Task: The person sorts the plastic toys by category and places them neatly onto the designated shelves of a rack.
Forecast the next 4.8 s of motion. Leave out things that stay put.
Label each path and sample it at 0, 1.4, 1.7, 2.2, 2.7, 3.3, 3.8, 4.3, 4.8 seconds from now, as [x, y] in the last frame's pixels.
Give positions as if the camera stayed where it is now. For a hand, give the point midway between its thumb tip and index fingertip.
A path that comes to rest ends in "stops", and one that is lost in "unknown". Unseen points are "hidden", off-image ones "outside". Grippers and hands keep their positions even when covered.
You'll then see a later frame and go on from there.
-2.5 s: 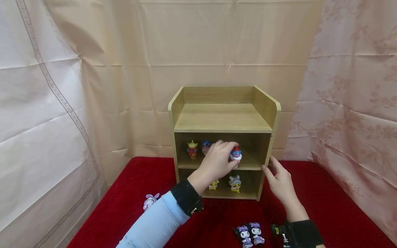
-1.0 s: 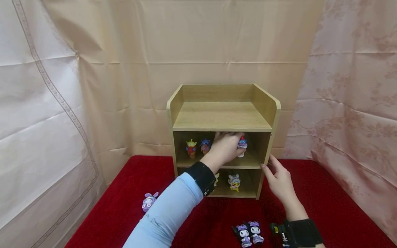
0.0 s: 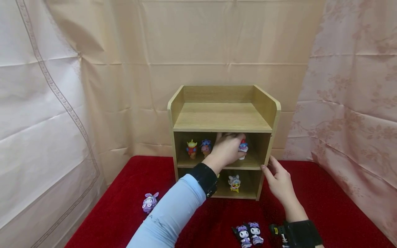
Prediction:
left hand: [246, 147] [243, 145] [241, 148] [233, 156] [210, 161] [181, 166] [167, 167] [159, 172] [155, 178]

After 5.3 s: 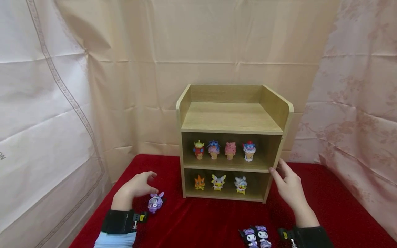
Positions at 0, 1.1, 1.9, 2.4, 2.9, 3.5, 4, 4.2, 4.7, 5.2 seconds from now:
purple bunny-eared Kuromi figure: [156, 203] [157, 203] [160, 205] [159, 203] [159, 189] [160, 176] [161, 169] [161, 169] [168, 168] [176, 171]
left hand: [158, 184] [159, 195] [162, 201] [161, 201] [162, 187] [162, 173] [163, 167] [164, 166] [169, 166] [177, 168]

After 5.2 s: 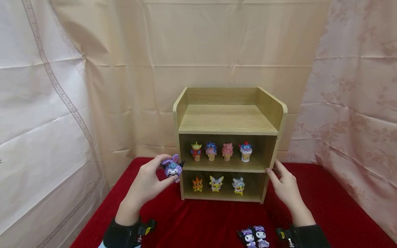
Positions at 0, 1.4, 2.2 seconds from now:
purple bunny-eared Kuromi figure: [173, 169] [195, 151] [198, 131]
left hand: [175, 169] [197, 152] [199, 131]

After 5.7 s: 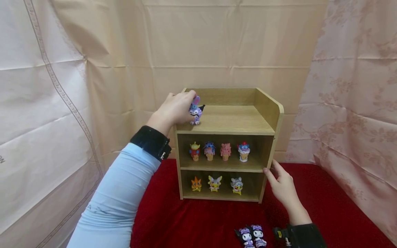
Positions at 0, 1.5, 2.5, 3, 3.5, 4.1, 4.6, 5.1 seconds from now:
left hand: [197, 110] [185, 106] [174, 140] [177, 150] [179, 154] stops
right hand: [267, 163] [282, 158] [261, 179] [248, 191] [238, 204] [239, 220] [241, 230] [241, 235]

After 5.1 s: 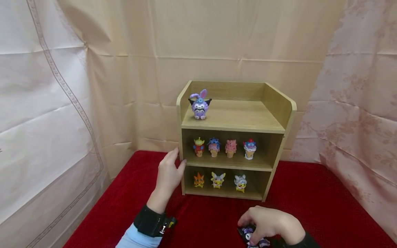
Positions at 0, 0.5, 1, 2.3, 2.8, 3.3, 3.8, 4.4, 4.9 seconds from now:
black Kuromi figure in purple dress: [248, 236] [247, 238] [247, 234] [247, 194] [254, 189] [254, 186] [252, 170] [251, 140] [249, 117]
right hand: [245, 235] [246, 237] [244, 232] [246, 192] [253, 187] [254, 184] [253, 169] [250, 139] [249, 116]

